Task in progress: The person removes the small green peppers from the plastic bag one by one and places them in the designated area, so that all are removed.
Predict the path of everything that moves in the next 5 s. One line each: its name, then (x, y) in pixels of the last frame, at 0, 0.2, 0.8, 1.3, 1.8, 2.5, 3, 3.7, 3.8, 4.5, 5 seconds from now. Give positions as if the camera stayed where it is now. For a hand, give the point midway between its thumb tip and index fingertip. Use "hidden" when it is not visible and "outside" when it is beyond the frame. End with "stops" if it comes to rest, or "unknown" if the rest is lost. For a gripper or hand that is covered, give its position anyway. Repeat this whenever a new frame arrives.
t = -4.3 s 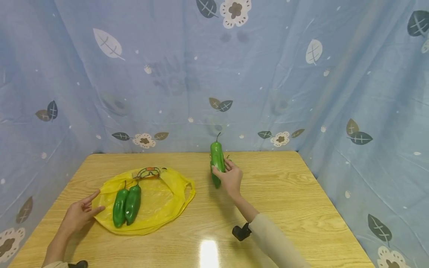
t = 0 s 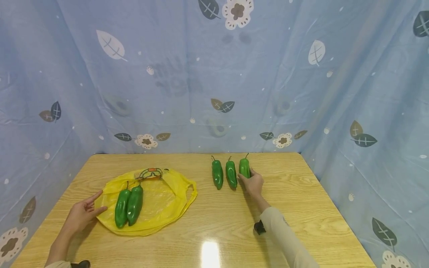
right hand: (246, 172) (248, 171) (253, 166) (237, 177) (221, 181) (192, 185) (163, 190) (148, 192) (146, 193) (138, 199) (135, 201)

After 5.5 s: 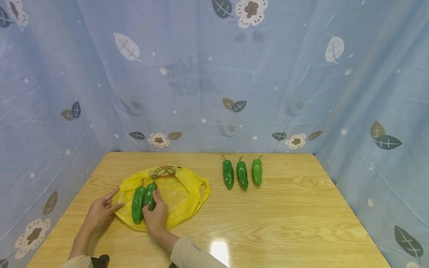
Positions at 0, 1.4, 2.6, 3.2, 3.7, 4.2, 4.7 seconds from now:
dark green pepper: (150, 200) (154, 200) (160, 193) (185, 180) (208, 183) (223, 192) (230, 211)
right hand: (150, 199) (153, 199) (159, 194) (185, 183) (208, 186) (223, 195) (230, 215)

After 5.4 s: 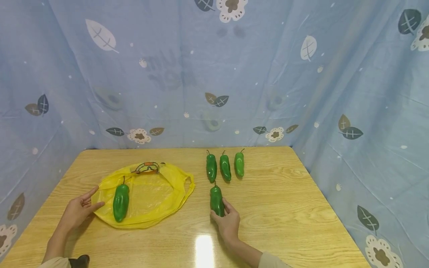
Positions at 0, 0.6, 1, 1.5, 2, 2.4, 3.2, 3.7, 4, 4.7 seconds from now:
right hand: (218, 207) (217, 204) (220, 184) (187, 178) (168, 178) (153, 183) (124, 196) (113, 202) (114, 204) (123, 203)

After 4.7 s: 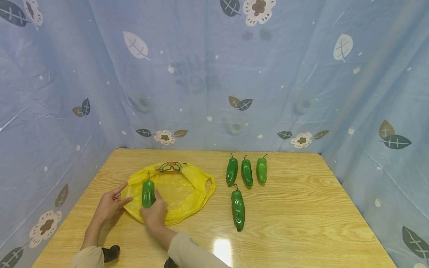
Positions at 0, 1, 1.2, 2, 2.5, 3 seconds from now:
green pepper: (149, 197) (155, 194) (164, 191) (223, 181) (245, 181) (261, 194)
right hand: (148, 199) (156, 199) (166, 196) (225, 186) (247, 187) (265, 199)

